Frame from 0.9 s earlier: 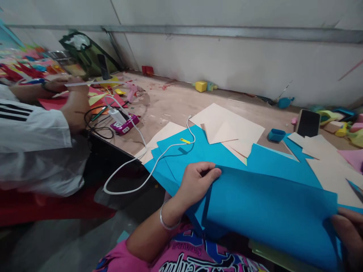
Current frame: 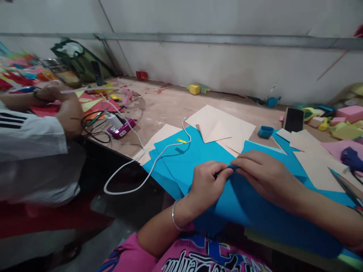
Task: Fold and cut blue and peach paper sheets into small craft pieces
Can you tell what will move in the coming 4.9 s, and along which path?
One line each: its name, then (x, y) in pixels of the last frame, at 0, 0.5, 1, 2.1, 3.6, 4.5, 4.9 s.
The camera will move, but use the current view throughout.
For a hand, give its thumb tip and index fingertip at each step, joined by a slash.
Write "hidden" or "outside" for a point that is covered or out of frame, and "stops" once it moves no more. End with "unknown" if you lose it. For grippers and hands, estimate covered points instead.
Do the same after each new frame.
blue paper sheet: (272, 212) (263, 192) (261, 181) (255, 157) (259, 201) (258, 203) (254, 205)
left hand: (231, 169)/(232, 175) (224, 171)/(226, 172) (231, 170)/(226, 171) (230, 165)/(219, 166) (228, 161)/(227, 164) (226, 162)/(226, 165) (223, 163)/(224, 165)
right hand: (239, 167)/(233, 167) (241, 153)/(236, 156) (263, 141)/(258, 139) (263, 122)/(256, 124) (230, 161)/(230, 167) (228, 162)/(229, 169) (225, 162)/(226, 169)

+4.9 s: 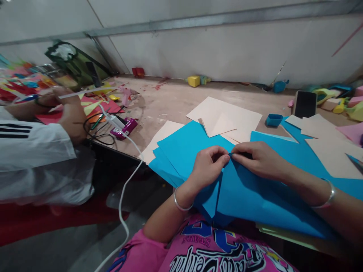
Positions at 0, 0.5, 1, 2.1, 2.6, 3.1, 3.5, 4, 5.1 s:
left hand: (230, 156)/(230, 159) (227, 156)/(228, 159) (227, 156)/(227, 159) (228, 157)/(227, 159) (221, 156)/(220, 158) stops
right hand: (232, 156)/(233, 162) (230, 155)/(230, 161) (230, 156)/(229, 162) (229, 155)/(227, 158) unknown

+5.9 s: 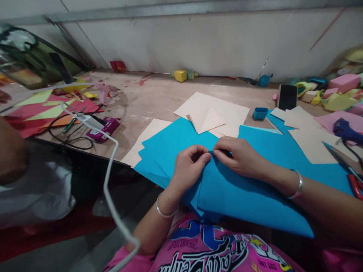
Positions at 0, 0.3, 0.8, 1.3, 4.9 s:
blue paper sheet: (250, 194) (249, 194) (250, 194) (250, 195) (264, 197)

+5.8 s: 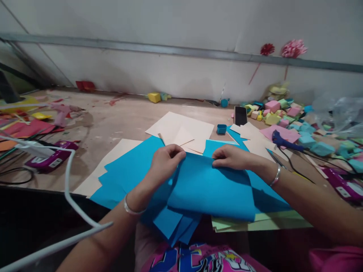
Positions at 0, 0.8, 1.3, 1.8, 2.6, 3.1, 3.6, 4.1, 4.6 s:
blue paper sheet: (211, 187) (232, 179) (233, 185) (235, 179) (227, 156) (221, 150) (219, 149) (219, 150) (228, 163)
left hand: (187, 153)/(186, 157) (203, 151)/(202, 154) (202, 154)/(201, 159) (210, 177)/(205, 184) (195, 155)/(190, 159) (191, 145)/(189, 151) (200, 145)/(192, 159) (208, 157)/(203, 164) (211, 157)/(212, 146)
right hand: (212, 166)/(220, 167) (227, 156)/(224, 153) (206, 155)/(205, 160) (213, 144)/(214, 149) (236, 120)/(234, 123) (233, 113)/(230, 118) (232, 108)/(229, 113) (228, 114)/(225, 117) (243, 139)/(241, 141)

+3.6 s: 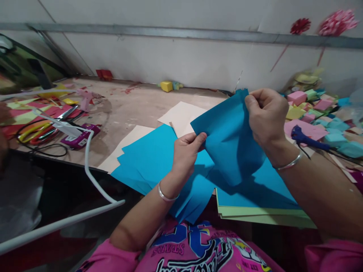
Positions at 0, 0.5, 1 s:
blue paper sheet: (230, 139) (229, 140) (237, 155)
left hand: (211, 133)/(201, 147) (218, 146)/(212, 152) (220, 148)/(222, 136)
right hand: (248, 96)/(245, 101) (243, 103)/(240, 106) (257, 132)/(253, 134)

